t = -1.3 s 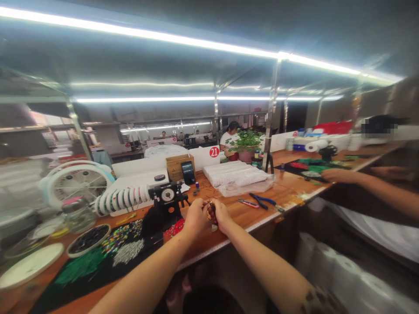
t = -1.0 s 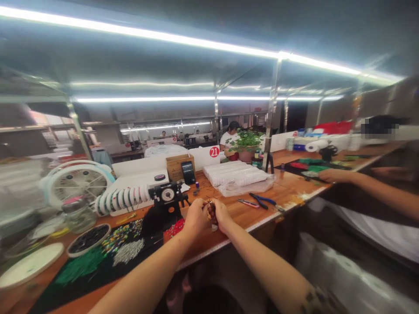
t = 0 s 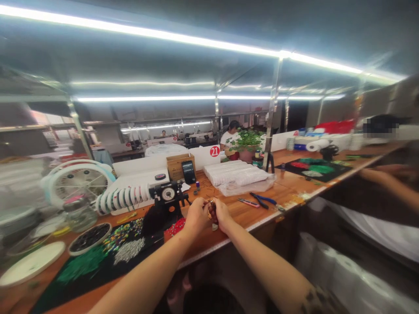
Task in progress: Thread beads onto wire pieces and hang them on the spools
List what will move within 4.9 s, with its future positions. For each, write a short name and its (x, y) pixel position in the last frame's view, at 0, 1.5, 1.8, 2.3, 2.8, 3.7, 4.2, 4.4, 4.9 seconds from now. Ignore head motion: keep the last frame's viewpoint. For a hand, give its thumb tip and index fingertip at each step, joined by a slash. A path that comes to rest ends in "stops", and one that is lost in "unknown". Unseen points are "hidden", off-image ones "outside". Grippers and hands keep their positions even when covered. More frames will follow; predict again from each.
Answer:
thin wire piece with red bead: (210, 207) (195, 235) (182, 257) (162, 295) (161, 305) (154, 297) (154, 294) (152, 284) (152, 300)
left hand: (206, 205)/(210, 208) (193, 235)/(188, 239) (170, 255)/(169, 268) (155, 281)/(145, 303) (152, 278)/(147, 292) (156, 303)/outside (152, 299)/(155, 301) (151, 287)/(155, 288) (155, 307)/outside
right hand: (212, 196)/(210, 208) (198, 233)/(197, 236) (184, 262)/(186, 273) (174, 300)/outside (174, 310)/outside (166, 289)/(162, 306) (167, 272)/(159, 290) (164, 274)/(157, 292) (167, 276)/(158, 294)

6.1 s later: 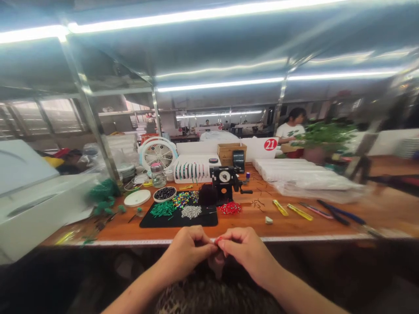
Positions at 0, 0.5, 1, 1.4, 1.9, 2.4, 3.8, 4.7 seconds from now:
thin wire piece with red bead: (217, 242) (210, 251) (193, 247) (193, 210) (206, 181) (206, 165) (207, 174) (207, 175)
left hand: (217, 246)/(215, 255) (211, 250)/(210, 262) (189, 251)/(185, 260) (189, 211)/(185, 220) (205, 183)/(204, 189) (205, 169)/(205, 175) (206, 182)/(208, 188) (206, 182)/(209, 187)
right hand: (219, 243)/(220, 253) (212, 248)/(216, 253) (208, 210)/(209, 211) (202, 199)/(202, 205) (210, 177)/(208, 182) (210, 162)/(207, 164) (210, 163)/(205, 167) (211, 164)/(205, 168)

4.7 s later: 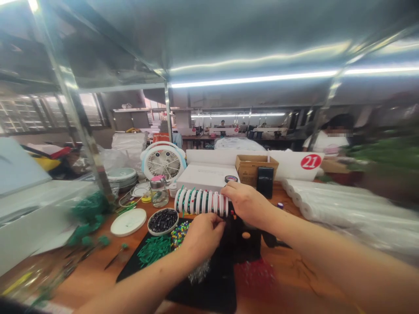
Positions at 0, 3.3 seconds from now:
white grooved spool drum: (202, 202) (189, 189)
black winder crank handle: (282, 244) (274, 228)
right hand: (233, 194)/(223, 199) (281, 238)/(278, 232)

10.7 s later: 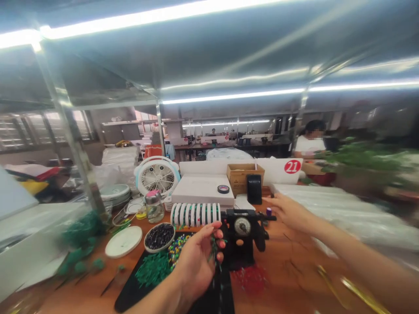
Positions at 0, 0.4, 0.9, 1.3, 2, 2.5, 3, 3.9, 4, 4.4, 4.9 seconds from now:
left hand: (215, 228)/(219, 223) (223, 245)/(235, 254) (221, 237)/(223, 236) (219, 245)/(221, 244) (214, 223)/(218, 229) (215, 222)/(220, 231) stops
right hand: (271, 207)/(259, 203) (219, 230)/(207, 202) (219, 226)/(208, 204) (219, 226)/(208, 206) (205, 198)/(214, 203) (217, 205)/(215, 208) (216, 202)/(216, 205) (213, 201)/(211, 205) (212, 204)/(211, 208) (210, 196)/(211, 200) (206, 204)/(207, 206)

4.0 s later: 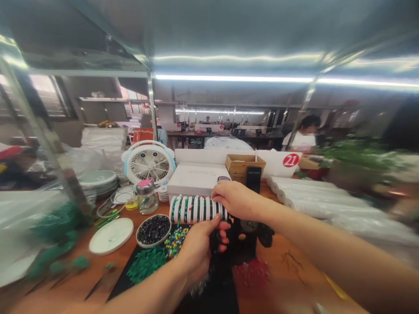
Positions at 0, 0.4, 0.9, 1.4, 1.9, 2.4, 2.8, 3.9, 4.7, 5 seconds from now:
left hand: (220, 217)/(229, 227) (220, 218)/(229, 227) (220, 216)/(228, 226) (222, 217)/(230, 228) (222, 216)/(229, 226) (221, 216)/(229, 226) (217, 216)/(225, 229) (216, 217)/(230, 211) (225, 231)/(234, 227) (212, 183)/(213, 182)
right hand: (216, 198)/(214, 202) (214, 190)/(215, 194) (209, 198)/(210, 200) (240, 268)/(239, 279) (218, 262)/(214, 268) (227, 208)/(216, 196) (220, 194)/(213, 200) (220, 193)/(220, 202) (220, 192)/(219, 201) (218, 191)/(219, 198)

